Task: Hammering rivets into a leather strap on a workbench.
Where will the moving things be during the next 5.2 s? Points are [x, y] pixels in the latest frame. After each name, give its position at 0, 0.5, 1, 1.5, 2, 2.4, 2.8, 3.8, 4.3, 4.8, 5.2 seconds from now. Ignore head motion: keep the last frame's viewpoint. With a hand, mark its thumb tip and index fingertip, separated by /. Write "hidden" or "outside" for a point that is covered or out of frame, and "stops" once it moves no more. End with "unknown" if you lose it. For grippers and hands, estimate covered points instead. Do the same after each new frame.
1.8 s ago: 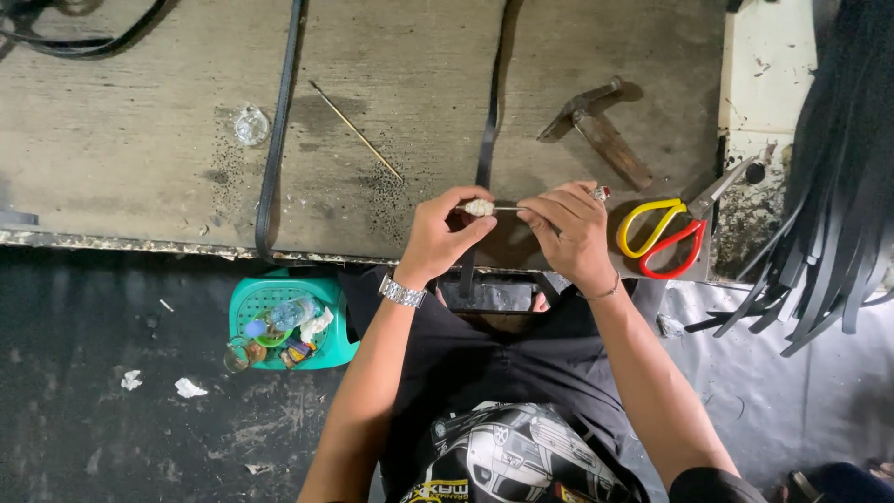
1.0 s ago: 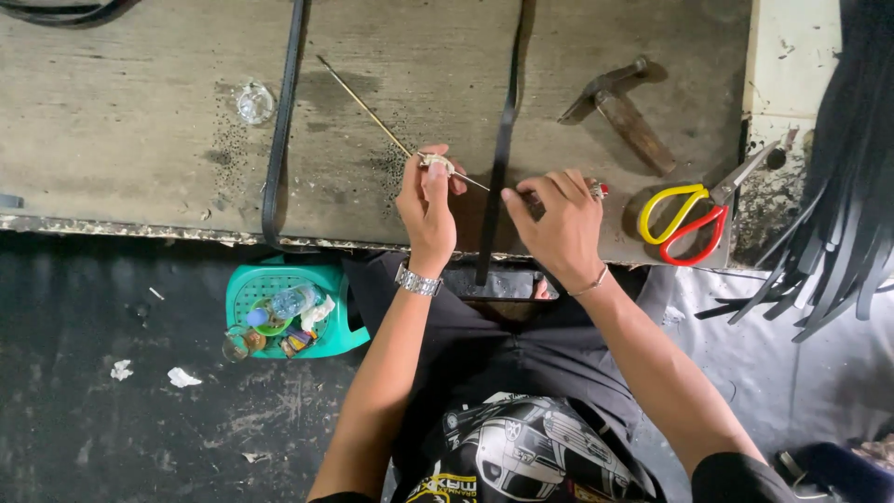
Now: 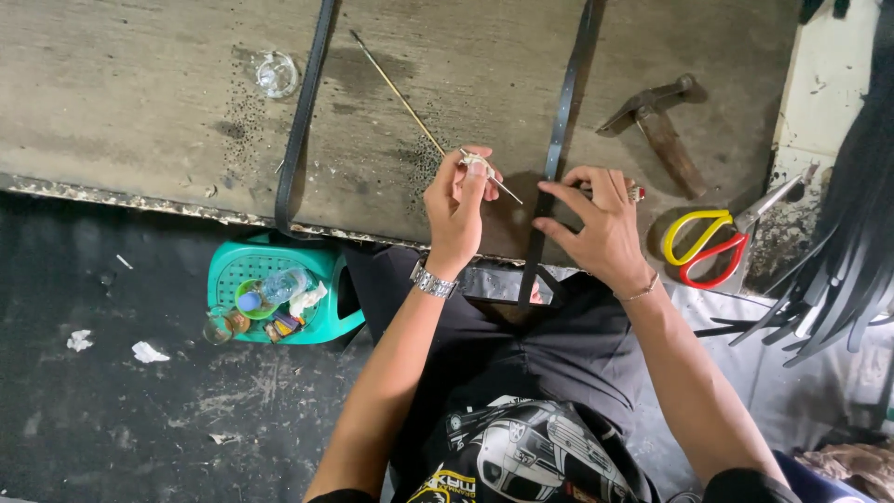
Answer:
metal punch with white wrapped grip: [485, 172] [495, 169] [505, 171] [516, 162] [514, 168] [502, 174] [494, 175] [509, 171] [504, 167] [513, 169] [527, 180]
black leather strap: [555, 151] [556, 134] [555, 128] [568, 125] [569, 129] [568, 135] [561, 139] [570, 131] [550, 124] stops
left hand: [478, 165]/[489, 155] [487, 162]/[498, 154] [501, 163]/[508, 152] [522, 167]/[520, 142] [508, 168]/[512, 140] [493, 167]/[505, 145] [494, 171]/[497, 144] [511, 170]/[511, 148] [503, 164]/[505, 145] [524, 173]/[517, 154] [529, 180]/[534, 165]
right hand: [533, 218]/[543, 186] [524, 224]/[553, 162] [529, 225]/[554, 157] [535, 217]/[558, 159] [539, 220]/[559, 165] [539, 224]/[557, 172] [533, 240]/[549, 175] [524, 245]/[550, 165] [523, 245]/[539, 156] stops

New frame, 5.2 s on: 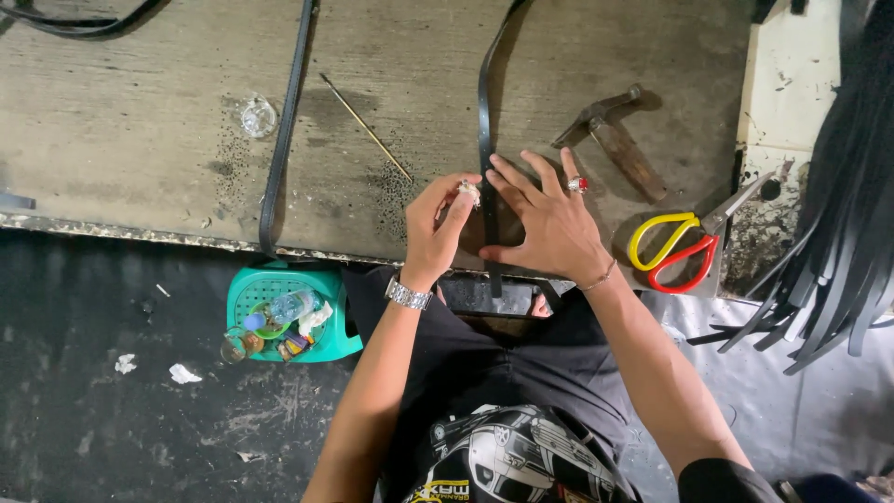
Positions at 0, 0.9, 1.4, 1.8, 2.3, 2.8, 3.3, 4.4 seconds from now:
metal punch with white wrapped grip: [469, 193] [469, 190] [465, 186] [474, 190] [471, 172] [474, 166] [477, 183] [486, 191]
left hand: [469, 193]/[476, 178] [467, 193]/[471, 173] [464, 190]/[465, 168] [480, 206]/[477, 171] [485, 193]/[474, 151] [486, 184]/[474, 148] [490, 193]/[484, 167] [491, 196]/[493, 174]

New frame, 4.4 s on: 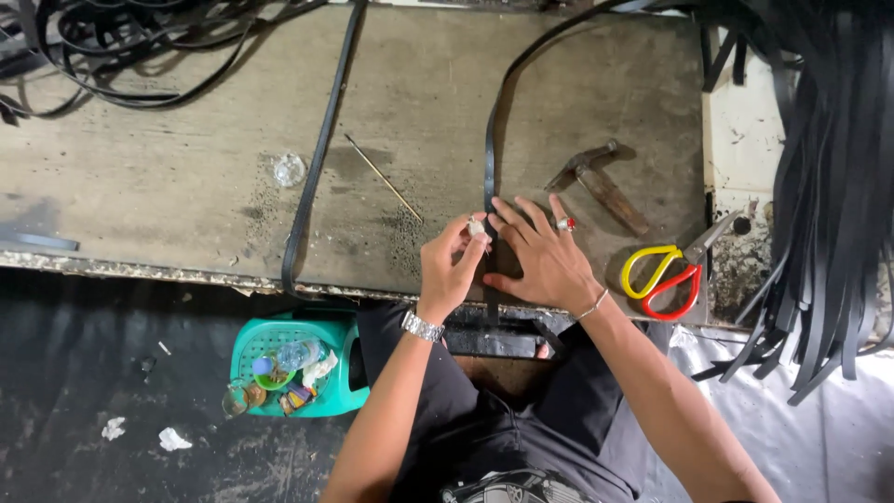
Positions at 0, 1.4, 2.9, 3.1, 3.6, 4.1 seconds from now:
left hand: [482, 233]/[483, 215] [475, 226]/[473, 211] [483, 231]/[484, 215] [493, 236]/[492, 219] [484, 228]/[491, 215] [463, 214]/[470, 202]

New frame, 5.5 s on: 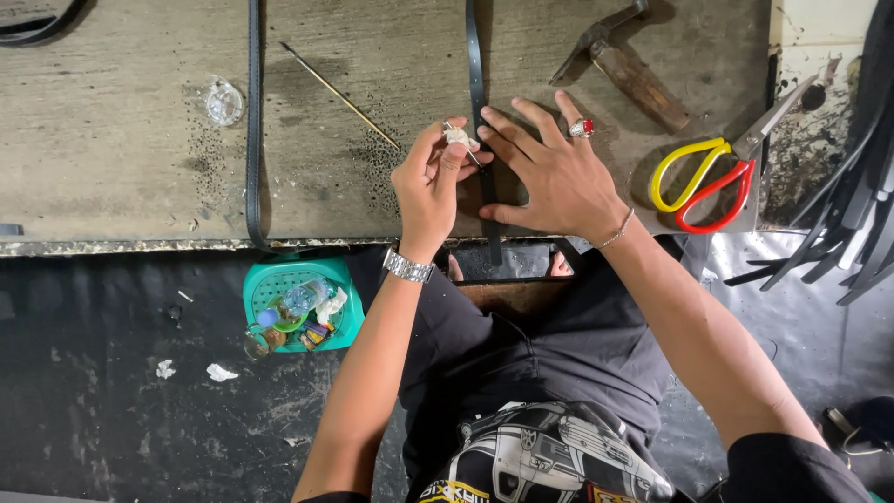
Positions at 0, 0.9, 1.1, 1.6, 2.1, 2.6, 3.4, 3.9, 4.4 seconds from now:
metal punch with white wrapped grip: [460, 140] [469, 144] [480, 153] [484, 156] [485, 159] [487, 165] [477, 155] [444, 138] [459, 135]
wooden-handled hammer: [629, 75] [629, 75] [629, 75] [625, 74] [566, 141] [550, 144] [637, 70] stops
left hand: [460, 144]/[464, 123] [470, 150]/[474, 128] [485, 159]/[485, 138] [487, 164]/[490, 143] [489, 167]/[491, 147] [493, 171]/[494, 151] [481, 156]/[482, 139] [432, 139]/[441, 122] [451, 136]/[459, 118]
right hand: [479, 213]/[483, 127] [480, 215]/[482, 130] [478, 217]/[482, 130] [614, 102]/[646, 69] [563, 176]/[589, 156] [562, 180]/[595, 178] [485, 195]/[486, 145] [476, 207]/[482, 137] [478, 204]/[486, 133]

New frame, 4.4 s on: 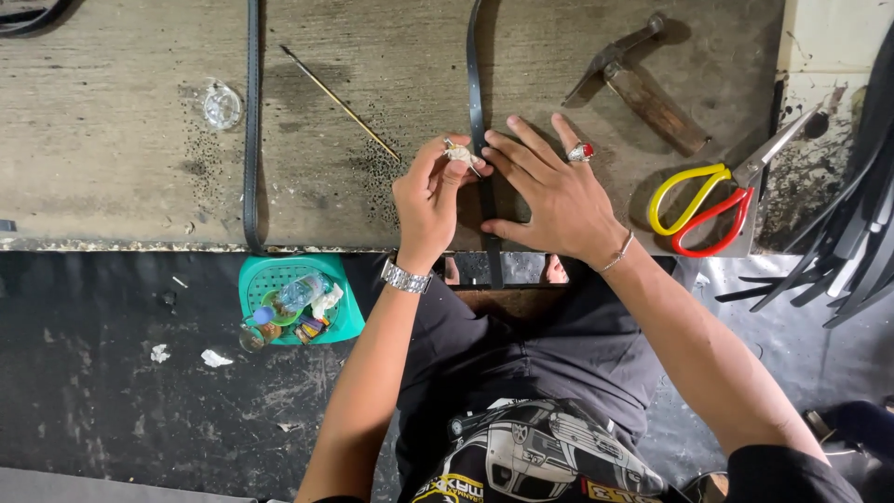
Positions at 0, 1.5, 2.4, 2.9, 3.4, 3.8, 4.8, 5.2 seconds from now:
metal punch with white wrapped grip: [460, 155] [486, 170] [490, 168] [481, 170] [451, 156] [425, 154] [436, 159] [446, 163]
wooden-handled hammer: [643, 95] [629, 110] [578, 165] [627, 108] stops
black leather strap: [476, 112] [476, 112] [476, 112] [476, 112] [476, 112] [470, 117] [465, 128] [462, 129]
left hand: [452, 157]/[460, 138] [488, 179]/[493, 161] [487, 175]/[490, 160] [484, 179]/[490, 158] [436, 159]/[450, 143] [414, 157]/[419, 135] [435, 163]/[438, 143] [446, 167]/[454, 149]
right hand: [476, 221]/[487, 152] [616, 121]/[640, 137] [582, 192]/[611, 193] [599, 138]/[630, 104] [475, 200]/[487, 136] [471, 227]/[480, 141] [475, 235]/[476, 156] [474, 238]/[472, 155]

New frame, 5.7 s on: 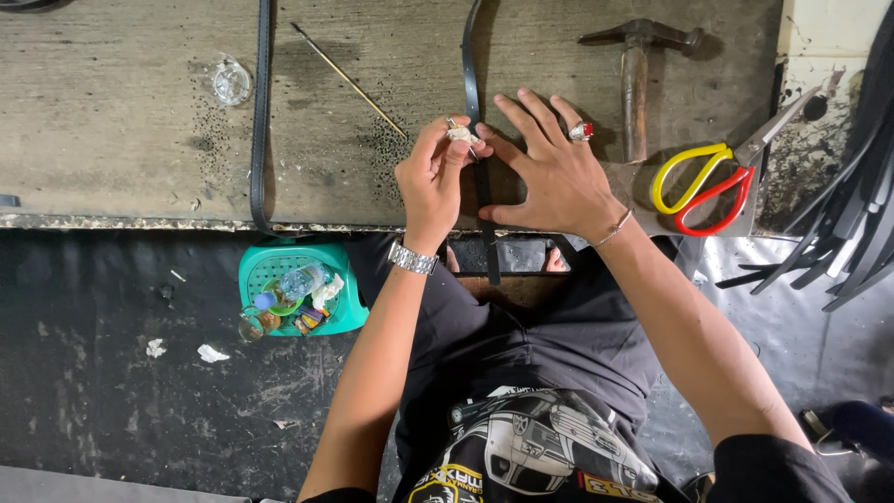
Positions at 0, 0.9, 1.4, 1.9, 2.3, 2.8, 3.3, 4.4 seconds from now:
metal punch with white wrapped grip: [461, 136] [479, 151] [482, 151] [483, 149] [477, 148] [457, 136] [461, 135] [469, 143]
wooden-handled hammer: [634, 85] [651, 81] [538, 150] [643, 67] [654, 79] [654, 79] [654, 79] [611, 88]
left hand: [462, 141]/[468, 122] [484, 154]/[490, 137] [484, 157]/[487, 136] [484, 159]/[487, 133] [477, 156]/[478, 132] [448, 138]/[460, 117] [452, 138]/[460, 116] [471, 145]/[474, 125]
right hand: [480, 215]/[478, 131] [646, 93]/[675, 89] [553, 181]/[576, 170] [629, 97]/[660, 94] [487, 179]/[498, 117] [471, 204]/[482, 151] [470, 205]/[483, 152] [606, 118]/[635, 87]

